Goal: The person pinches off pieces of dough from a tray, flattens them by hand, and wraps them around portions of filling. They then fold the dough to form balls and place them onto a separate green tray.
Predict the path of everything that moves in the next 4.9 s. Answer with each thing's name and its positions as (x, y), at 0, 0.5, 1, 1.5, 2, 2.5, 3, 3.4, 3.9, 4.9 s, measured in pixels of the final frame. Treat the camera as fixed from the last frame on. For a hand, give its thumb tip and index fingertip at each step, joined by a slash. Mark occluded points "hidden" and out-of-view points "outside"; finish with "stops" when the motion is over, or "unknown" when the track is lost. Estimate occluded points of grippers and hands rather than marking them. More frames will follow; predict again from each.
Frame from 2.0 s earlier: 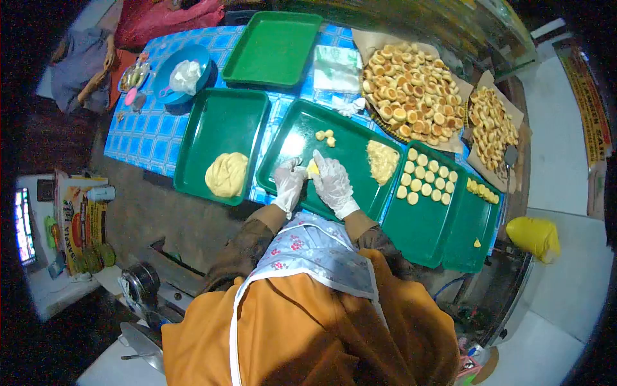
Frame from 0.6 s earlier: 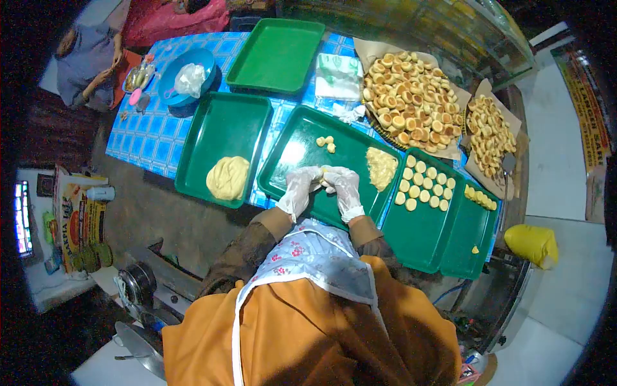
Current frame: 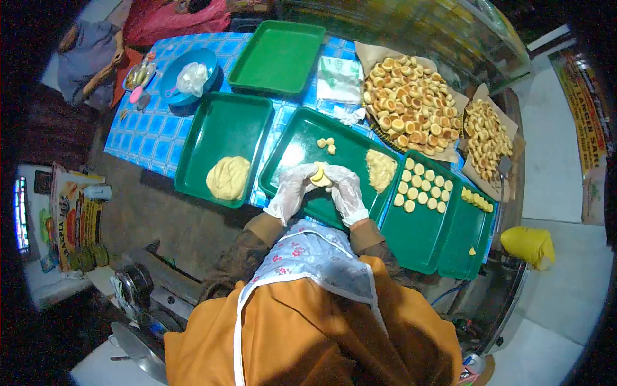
filled dough round: (319, 177) (315, 177) (323, 190) (323, 195) (322, 194) (320, 190) (325, 187) (327, 182) (320, 183) (327, 183)
left hand: (312, 167)/(319, 165) (310, 172)/(318, 168) (324, 180)/(331, 170) (326, 184)/(331, 173) (325, 181)/(333, 178) (324, 186)/(331, 186) (325, 183)/(336, 178) (322, 177)/(332, 171) (323, 187)/(327, 182) (325, 182)/(332, 178)
right hand: (330, 173)/(323, 168) (328, 182)/(323, 167) (336, 181)/(328, 175) (337, 188)/(326, 185) (356, 181)/(326, 176) (345, 187)/(331, 173) (333, 185)/(330, 172) (331, 182)/(331, 173) (331, 188)/(327, 175) (338, 184)/(335, 180)

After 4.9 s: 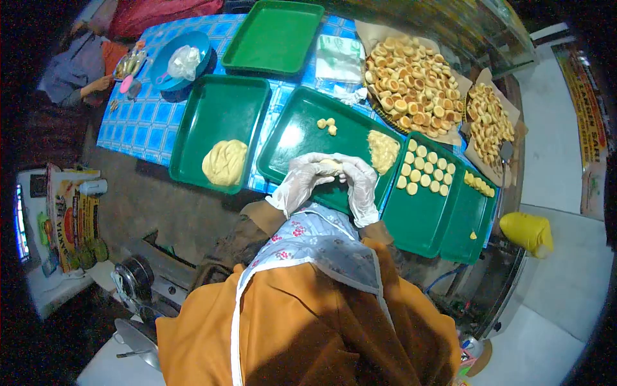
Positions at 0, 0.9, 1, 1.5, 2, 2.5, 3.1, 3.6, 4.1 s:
filled dough round: (330, 166) (322, 156) (322, 156) (330, 158) (333, 158) (330, 160) (332, 164) (334, 164) (337, 168)
left hand: (327, 165)/(334, 160) (319, 157)/(326, 148) (319, 156)/(325, 147) (326, 159)/(333, 149) (327, 157)/(337, 147) (330, 164)/(339, 151) (326, 155)/(339, 146) (330, 152)/(339, 137) (335, 173)/(340, 156)
right hand: (341, 166)/(338, 162) (353, 174)/(351, 173) (352, 175)/(350, 175) (349, 165)/(345, 153) (342, 162)/(344, 145) (341, 166)/(341, 146) (337, 169)/(340, 149) (377, 152)/(362, 122) (384, 150)/(373, 120)

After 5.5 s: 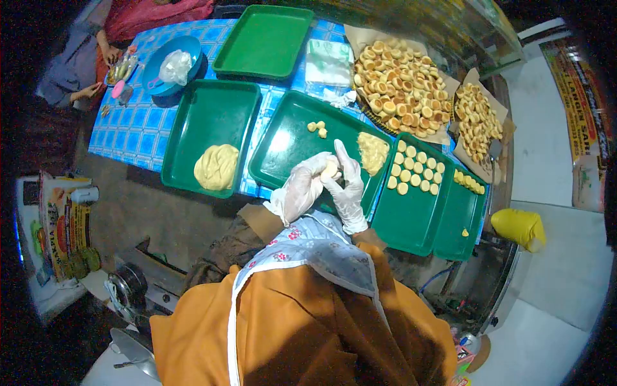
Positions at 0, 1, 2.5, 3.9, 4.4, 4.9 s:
filled dough round: (330, 170) (343, 167) (415, 193) (414, 198) (401, 182) (352, 159)
left hand: (331, 168)/(344, 164) (343, 162)/(344, 153) (328, 155)/(330, 154) (328, 165)/(328, 161) (369, 176)/(370, 174) (345, 155)/(356, 156)
right hand: (320, 179)/(340, 145) (344, 170)/(348, 155) (420, 192)/(421, 188) (403, 200)/(420, 190) (393, 182)/(415, 167) (354, 173)/(367, 145)

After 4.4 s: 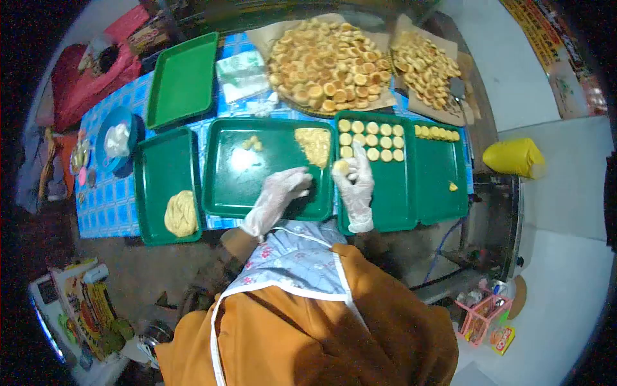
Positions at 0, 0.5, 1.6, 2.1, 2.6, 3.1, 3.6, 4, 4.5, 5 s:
filled dough round: (341, 168) (247, 177) (186, 210) (188, 210) (204, 210) (306, 169) (377, 168) (371, 173) stops
left hand: (302, 177)/(307, 172) (264, 168)/(279, 163) (230, 172)/(237, 163) (235, 184)/(237, 171) (233, 177)/(243, 177) (262, 158)/(269, 152) (202, 171)/(219, 164) (192, 181)/(209, 173) (175, 194)/(195, 181) (174, 200)/(184, 189)
right hand: (334, 171)/(355, 145) (282, 181)/(282, 149) (230, 183)/(231, 151) (232, 182)/(233, 151) (242, 176)/(240, 166) (320, 168)/(316, 159) (378, 166)/(380, 163) (383, 174)/(384, 167) (274, 173)/(268, 163) (368, 165)/(375, 165)

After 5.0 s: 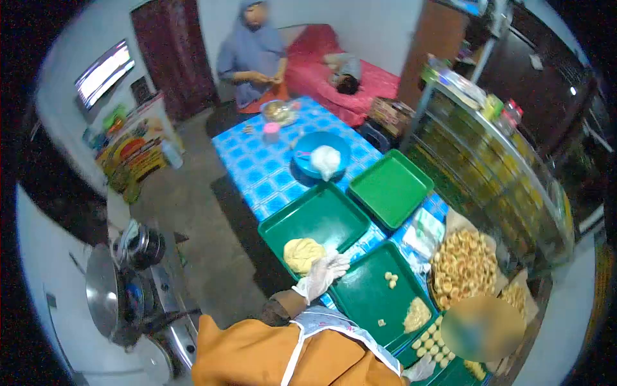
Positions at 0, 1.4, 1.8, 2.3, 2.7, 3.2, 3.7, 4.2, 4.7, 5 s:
small dough piece: (392, 284) (392, 284) (392, 284) (392, 284) (391, 283) (368, 264) (346, 278) (338, 283) (338, 287) (364, 273)
left hand: (333, 254)/(343, 256) (325, 258)/(337, 263) (329, 260)/(339, 263) (331, 260)/(341, 266) (339, 268)/(349, 275) (308, 257)/(317, 257) (316, 262)/(324, 265) (322, 272)/(332, 276) (320, 276)/(329, 281) (321, 275)/(325, 281)
right hand: (428, 353)/(430, 356) (426, 354)/(431, 357) (424, 359)/(429, 359) (439, 343)/(442, 344) (388, 284)/(392, 282) (367, 262)/(369, 262) (348, 280)/(349, 278) (339, 288)/(339, 282) (337, 288)/(341, 286) (362, 272)/(364, 271)

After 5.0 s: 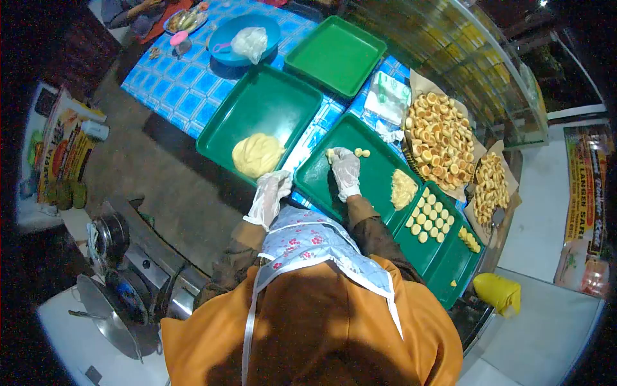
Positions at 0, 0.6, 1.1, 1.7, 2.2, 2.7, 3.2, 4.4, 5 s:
small dough piece: (331, 153) (343, 133) (344, 129) (346, 172) (358, 185) (352, 178) hidden (356, 180) (364, 181)
left hand: (282, 172)/(289, 177) (281, 163)/(283, 173) (292, 165)/(297, 169) (309, 170)/(309, 166) (348, 200)/(358, 176) (340, 194)/(353, 178) (333, 197)/(342, 183) (350, 205)/(358, 183) (364, 207)/(374, 183)
right hand: (329, 154)/(331, 152) (346, 135)/(346, 131) (348, 134)/(349, 128) (345, 175)/(344, 170) (360, 190)/(360, 178) (361, 153)/(365, 132) (360, 152)/(356, 129) (365, 203)/(363, 184) (412, 217)/(414, 210)

